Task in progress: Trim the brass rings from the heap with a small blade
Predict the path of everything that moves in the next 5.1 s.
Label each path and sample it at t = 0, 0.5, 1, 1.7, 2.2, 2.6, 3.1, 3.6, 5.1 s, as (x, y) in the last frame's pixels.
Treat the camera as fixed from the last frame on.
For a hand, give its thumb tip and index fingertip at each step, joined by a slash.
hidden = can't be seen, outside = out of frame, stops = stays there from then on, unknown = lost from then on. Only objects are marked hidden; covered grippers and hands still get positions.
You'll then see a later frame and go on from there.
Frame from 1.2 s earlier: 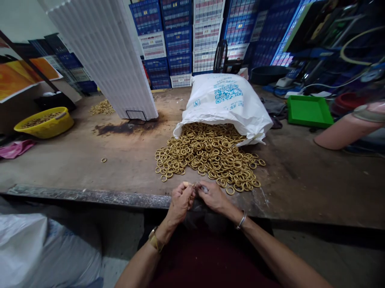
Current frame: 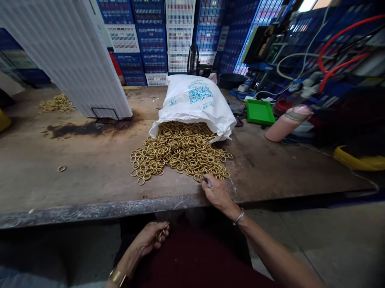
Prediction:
small trimming blade: (207, 182) (209, 183) (207, 183) (197, 180) (194, 181) (193, 187) (187, 193) (200, 178) (189, 179)
brass ring: hidden hidden (200, 187) (190, 191) (186, 188) (182, 188) (181, 188) (181, 190) hidden
right hand: (202, 182)/(200, 180) (206, 185)/(206, 181) (202, 184)/(201, 184) (187, 184)/(190, 186) (184, 184)/(186, 187) (187, 187)/(187, 191) (189, 196)/(185, 199) (198, 180)/(199, 174) (180, 182)/(181, 183)

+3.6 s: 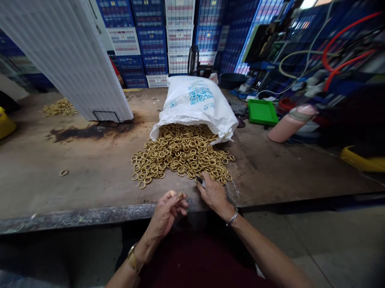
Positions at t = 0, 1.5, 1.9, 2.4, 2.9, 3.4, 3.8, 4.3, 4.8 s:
small trimming blade: (201, 182) (190, 183) (192, 180) (190, 183) (191, 190) (187, 183) (182, 184) (190, 184) (190, 181)
brass ring: hidden (183, 186) (182, 189) (182, 191) (183, 190) (180, 195) (169, 194) hidden hidden
left hand: (179, 195)/(177, 201) (180, 192)/(183, 192) (179, 188)/(180, 188) (183, 189)/(184, 193) (181, 189)/(182, 192) (179, 195)/(178, 198) (167, 190)/(169, 189) (177, 188)/(178, 189) (178, 189)/(178, 195)
right hand: (200, 183)/(200, 177) (181, 186)/(182, 187) (183, 182)/(186, 186) (181, 186)/(184, 192) (187, 191)/(186, 194) (190, 188)/(188, 188) (182, 188)/(182, 182) (184, 186)/(186, 186) (183, 183)/(184, 187)

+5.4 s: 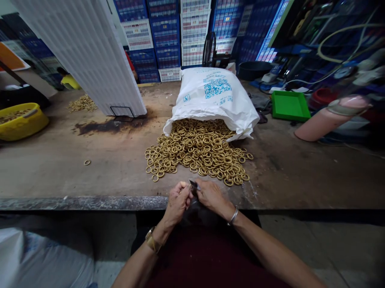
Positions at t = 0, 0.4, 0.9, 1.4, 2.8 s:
small trimming blade: (194, 186) (204, 172) (209, 174) (204, 177) (199, 176)
brass ring: hidden hidden (197, 175) (191, 181) (188, 184)
handful of brass rings: hidden (184, 200) (183, 195) (175, 184) hidden
left hand: (190, 186)/(190, 193) (187, 186)/(188, 192) (185, 183)/(186, 187) (183, 178)/(183, 174) (189, 183)/(188, 188)
right hand: (199, 187)/(196, 186) (205, 175)/(206, 173) (201, 175)/(201, 179) (196, 182)/(198, 184) (191, 178)/(193, 182)

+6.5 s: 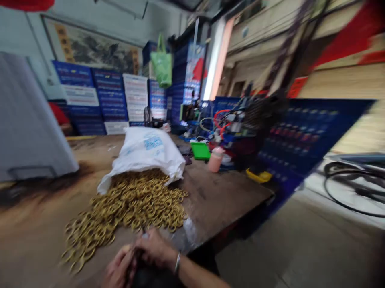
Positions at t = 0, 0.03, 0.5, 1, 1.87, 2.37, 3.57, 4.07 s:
small trimming blade: (144, 234) (146, 231) (150, 234) (143, 247) (145, 231) (144, 233) (146, 236) (143, 237)
brass ring: hidden hidden (138, 238) (132, 247) hidden hidden hidden hidden
left hand: (136, 247)/(138, 254) (136, 247)/(138, 254) (130, 243)/(132, 250) (132, 247)/(133, 257) unknown
right hand: (135, 245)/(140, 244) (135, 243)/(140, 244) (143, 239)/(142, 244) (146, 247)/(141, 252) (150, 239)/(146, 234) (139, 245)/(138, 242) (138, 239)/(137, 245) (144, 243)/(140, 243)

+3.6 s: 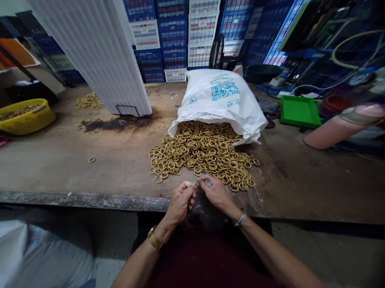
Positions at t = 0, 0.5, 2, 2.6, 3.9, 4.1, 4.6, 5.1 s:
small trimming blade: (208, 183) (202, 182) (204, 181) (205, 181) (203, 176) (198, 173) (200, 177) (203, 181)
left hand: (193, 186)/(194, 190) (194, 188)/(195, 194) (189, 183)/(190, 186) (193, 187)/(194, 192) (185, 186)/(185, 191) (181, 185)/(183, 187) (185, 185)/(184, 187) (193, 187)/(192, 192)
right hand: (200, 182)/(199, 186) (203, 187)/(199, 184) (195, 186)/(197, 187) (196, 185)/(197, 187) (203, 179)/(203, 178) (198, 174)/(202, 173) (201, 180)/(201, 178) (199, 184)/(196, 183)

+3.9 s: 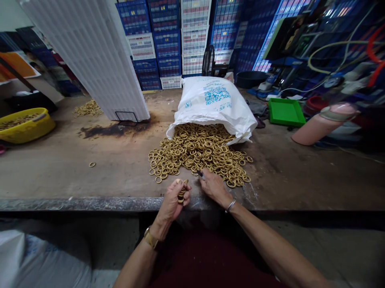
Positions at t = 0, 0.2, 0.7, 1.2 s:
left hand: (183, 183)/(184, 188) (180, 183)/(182, 185) (184, 182)/(183, 185) (192, 184)/(191, 189)
right hand: (201, 178)/(201, 176) (196, 173)/(200, 172) (199, 178)/(199, 176) (197, 181)/(194, 181)

